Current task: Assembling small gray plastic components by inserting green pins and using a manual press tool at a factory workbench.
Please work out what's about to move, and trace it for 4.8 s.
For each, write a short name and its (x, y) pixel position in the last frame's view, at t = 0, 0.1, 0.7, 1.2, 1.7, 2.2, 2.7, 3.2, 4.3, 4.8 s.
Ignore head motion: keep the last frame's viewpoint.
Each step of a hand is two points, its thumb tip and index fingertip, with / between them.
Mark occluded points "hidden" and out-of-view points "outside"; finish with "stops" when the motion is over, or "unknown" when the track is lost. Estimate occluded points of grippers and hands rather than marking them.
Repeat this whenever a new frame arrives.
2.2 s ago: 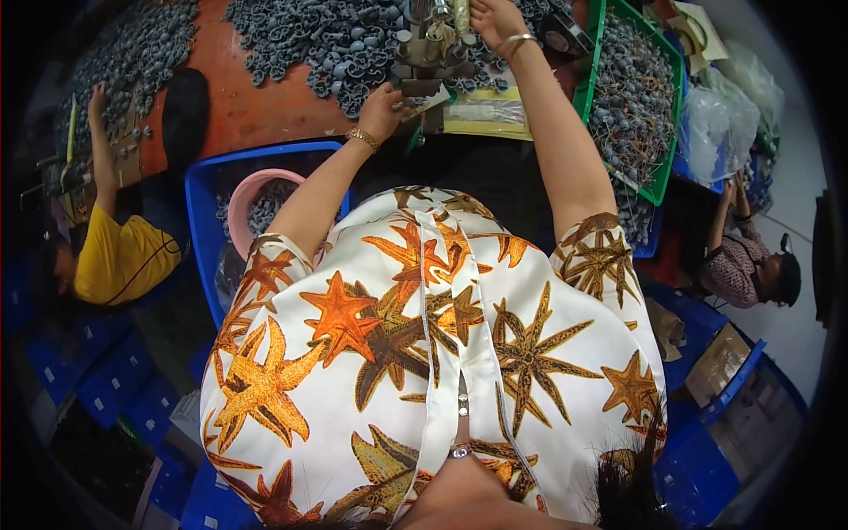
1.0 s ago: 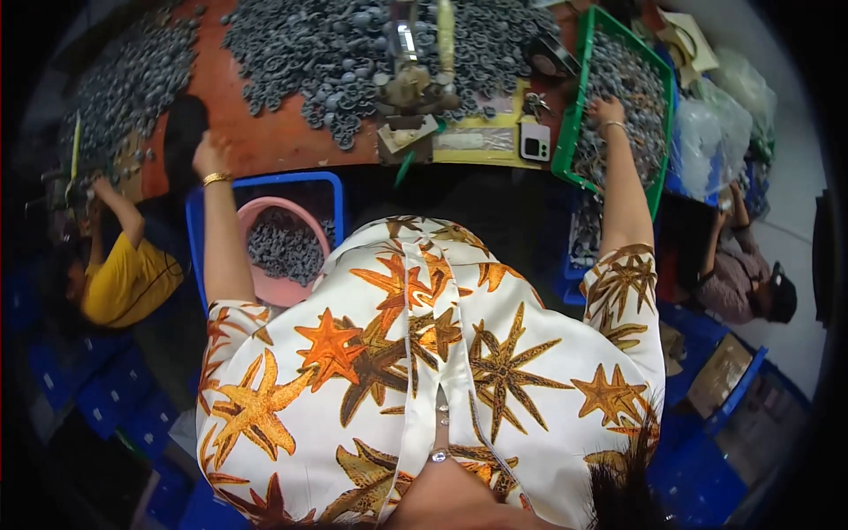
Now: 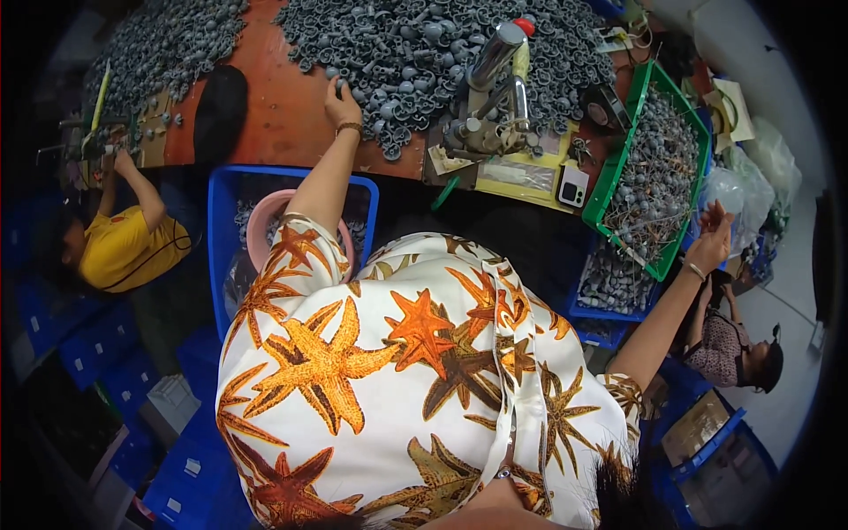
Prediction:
gray plastic seal with cord: (710, 219) (717, 218) (688, 181) (676, 187) (510, 229) (523, 220) (517, 210) (488, 198) (441, 166) (472, 183)
gray plastic cap: (339, 83) (337, 81) (392, 131) (447, 150) hidden hidden hidden hidden hidden hidden
gray plastic cap: hidden hidden (300, 105) (300, 105) (300, 105) (298, 104) (331, 72) (336, 75) (435, 168) hidden
left hand: (347, 84)/(338, 77) (346, 81)/(334, 75) (403, 134)/(396, 124) (466, 161)/(455, 148) (377, 127)/(372, 114) (313, 101)/(300, 97) (341, 73)/(337, 69) (344, 78)/(340, 72) (423, 164)/(428, 161) (459, 188)/(462, 174)
right hand: (731, 216)/(721, 202) (737, 213)/(732, 198) (702, 179)/(695, 176) (696, 186)/(690, 174) (542, 204)/(532, 204) (535, 209)/(528, 215) (525, 207)/(521, 216) (489, 202)/(490, 211) (462, 175)/(472, 180) (482, 171)/(474, 179)

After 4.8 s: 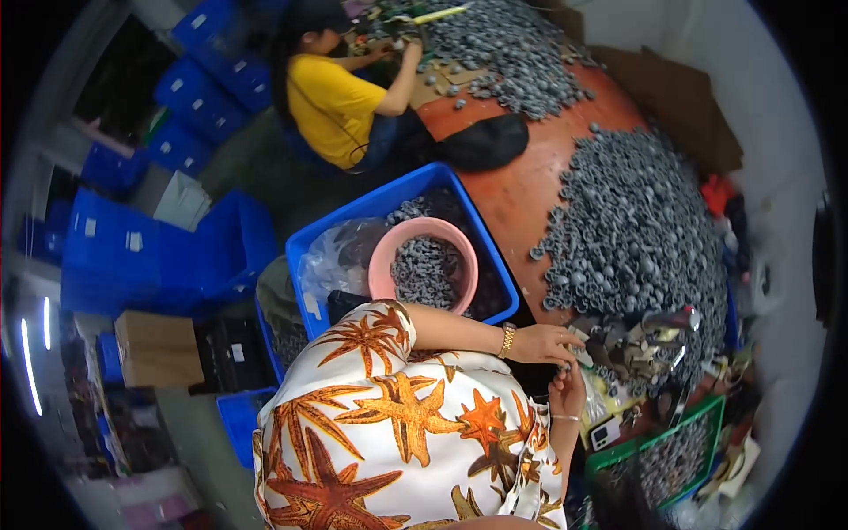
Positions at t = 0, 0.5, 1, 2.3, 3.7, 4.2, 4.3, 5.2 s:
press lever with red knob: (662, 322) (662, 322) (662, 322) (586, 407) (652, 363) (655, 334) stops
gray plastic seal with cord: (570, 364) (566, 353) (562, 346) (577, 334) (572, 321) (568, 318) (568, 317) hidden
left hand: (564, 360)/(574, 354) (560, 334)/(558, 320) (561, 346)/(561, 340) (572, 333)/(575, 331) (563, 322)/(571, 323) (556, 316)/(571, 320) (554, 316)/(567, 318) (525, 227)/(522, 219)
right hand: (580, 363)/(571, 363) (570, 353)/(570, 356) (566, 354)/(562, 357) (580, 396)/(592, 404) (631, 404)/(646, 399) (595, 437)/(596, 435) (609, 442)/(610, 439) (690, 457)/(686, 457)

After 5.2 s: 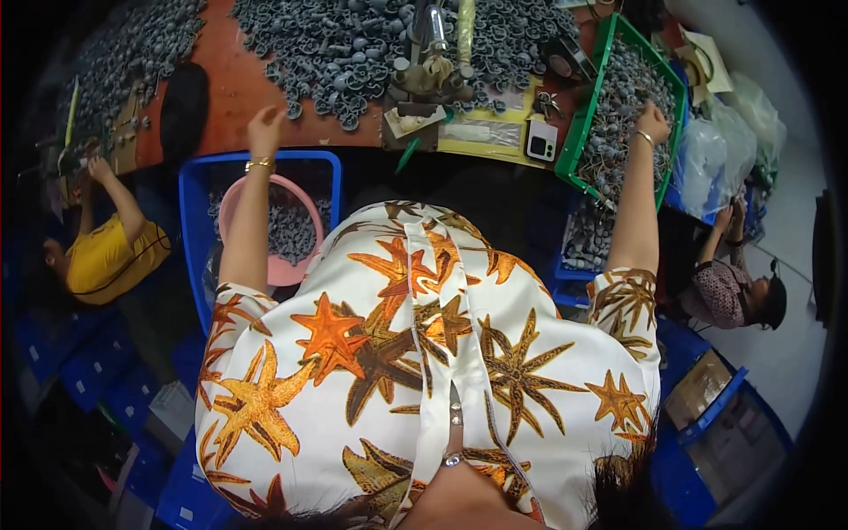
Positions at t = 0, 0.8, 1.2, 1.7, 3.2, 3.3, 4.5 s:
gray plastic seal with cord: (644, 106) (529, 163) (488, 183) (480, 183) (429, 132) (426, 132) (397, 121)
gray plastic cap: (293, 111) (385, 113) hidden hidden hidden hidden hidden
left hand: (276, 111)/(270, 109) (388, 116)/(385, 107) (388, 118)/(390, 103) (307, 68)/(294, 64) (361, 125)/(362, 121) (363, 125)/(360, 119) (400, 123)/(399, 115)
right hand: (645, 97)/(642, 101) (533, 148)/(524, 137) (497, 153)/(494, 163) (477, 174)/(475, 179) (433, 131)/(437, 130) (430, 131)/(435, 129) (487, 41)/(478, 28)

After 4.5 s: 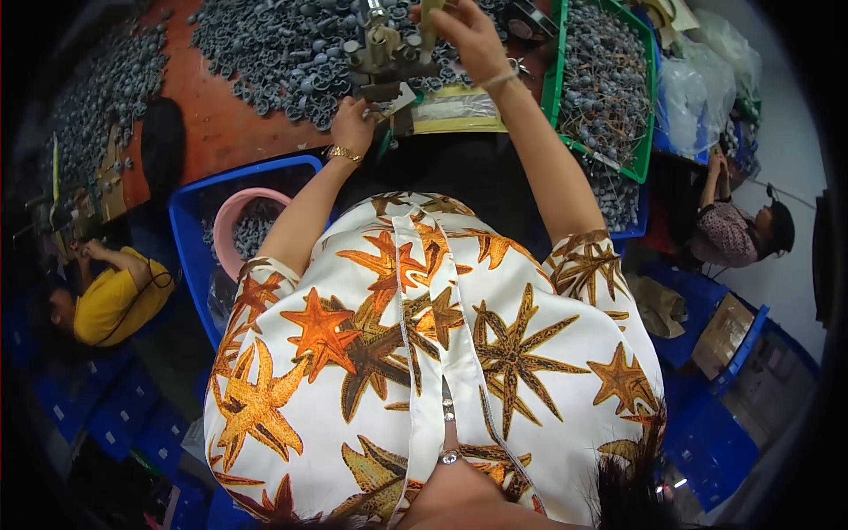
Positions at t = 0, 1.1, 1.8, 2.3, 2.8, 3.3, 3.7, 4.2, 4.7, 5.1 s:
press lever with red knob: (429, 23) (409, 14) stops
gray plastic seal with cord: hidden (610, 73) (654, 71) (664, 74) (441, 156) (442, 160) (380, 137) (366, 138) (377, 130) (387, 117)
gray plastic cap: hidden hidden (259, 115) (358, 115) hidden hidden hidden hidden hidden hidden
small gray plastic insert: hidden hidden hidden hidden hidden (268, 59) (341, 119) (355, 132) hidden hidden
left hand: (375, 114)/(374, 106) (225, 126)/(226, 127) (252, 110)/(254, 109) (371, 114)/(358, 107) (343, 101)/(335, 82) (275, 63)/(268, 56) (337, 128)/(333, 117) (356, 136)/(350, 119) (363, 137)/(371, 125) (304, 133)/(299, 123)
right hand: (440, 15)/(428, 4) (610, 68)/(613, 72) (676, 69)/(668, 65) (697, 74)/(684, 62) (494, 117)/(488, 128) (446, 157)/(438, 158) (384, 139)/(393, 140) (385, 139)/(392, 140) (385, 122)/(383, 134) (391, 117)/(394, 117)

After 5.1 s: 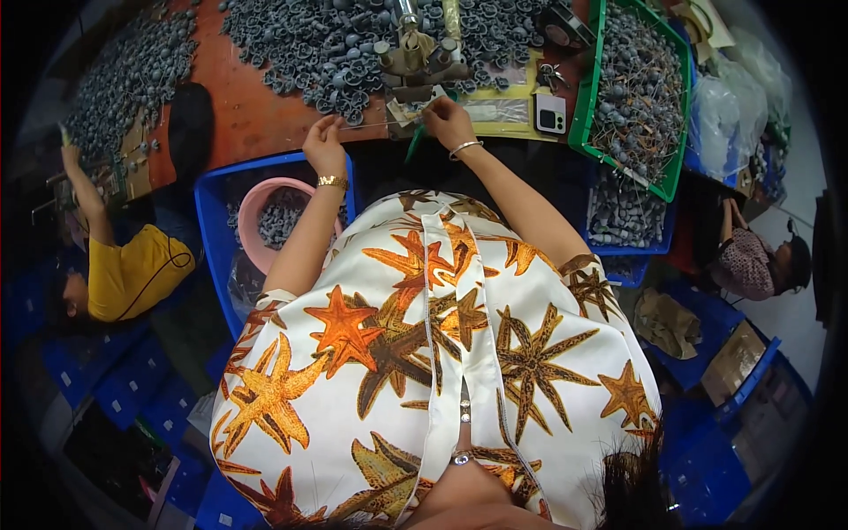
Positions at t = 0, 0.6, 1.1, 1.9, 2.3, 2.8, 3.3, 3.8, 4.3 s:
press lever with red knob: (450, 19) (450, 19) (450, 19) (470, 66) (449, 12) stops
gray plastic seal with cord: (423, 114) (409, 112) (401, 107) (383, 105) (338, 125) hidden hidden hidden hidden
gray plastic seal with cord: hidden hidden hidden hidden (638, 111) (679, 92) (706, 103) (714, 96) (732, 110)
gray plastic cap: hidden hidden hidden hidden hidden hidden (300, 57) (285, 57) (386, 110)
left hand: (340, 123)/(336, 113) (409, 114)/(402, 108) (409, 117)/(408, 106) (394, 124)/(386, 122) (271, 102)/(282, 96) (274, 121)/(276, 117) (314, 60)/(301, 53) (292, 54)/(291, 49) (392, 112)/(382, 103)
right hand: (427, 114)/(430, 115) (416, 106)/(417, 112) (467, 54)/(464, 55) (514, 92)/(523, 66) (640, 110)/(642, 113) (698, 89)/(690, 90) (720, 88)/(714, 88) (737, 97)/(733, 91) (751, 110)/(750, 105)

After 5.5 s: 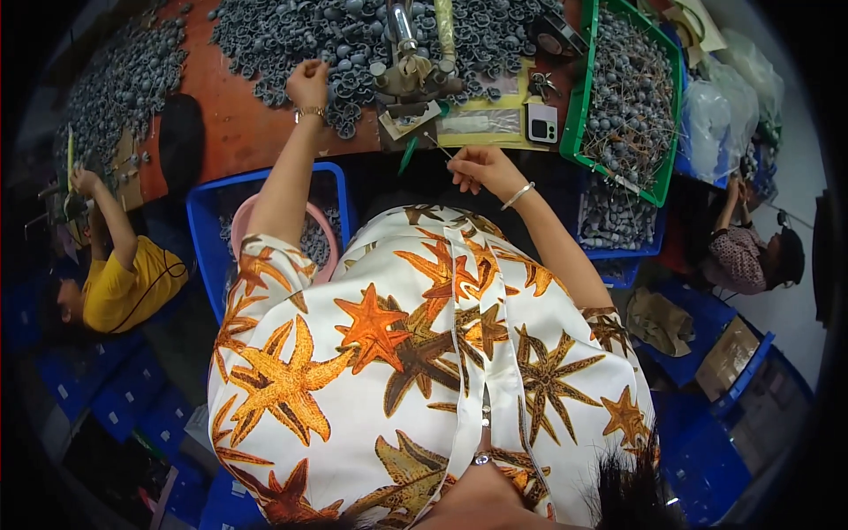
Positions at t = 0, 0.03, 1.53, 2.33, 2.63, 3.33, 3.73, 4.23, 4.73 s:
press lever with red knob: (444, 29) (444, 29) (444, 29) (444, 29) (444, 29) (464, 31) (476, 144) (450, 20) (450, 20)
gray plastic seal with cord: (453, 162) (447, 160) (406, 146) (407, 131) (409, 120) (403, 122) (388, 120) hidden hidden
small gray plastic insert: (318, 66) (329, 77) (397, 142) hidden hidden hidden hidden hidden hidden
gray plastic seal with cord: hidden hidden hidden hidden hidden hidden hidden (633, 129) (699, 105)
left hand: (328, 64)/(324, 64) (338, 75)/(334, 74) (398, 148)/(403, 134) (410, 140)/(405, 131) (408, 126)/(397, 119) (409, 128)/(399, 119) (401, 130)/(388, 120) (166, 129)/(172, 126) (351, 103)/(341, 95)
right hand: (457, 162)/(457, 170) (452, 160)/(453, 170) (413, 148)/(414, 162) (411, 133)/(415, 134) (412, 124)/(419, 130) (473, 4)/outside (482, 165)/(492, 140) (631, 122)/(633, 126) (710, 93)/(704, 96)

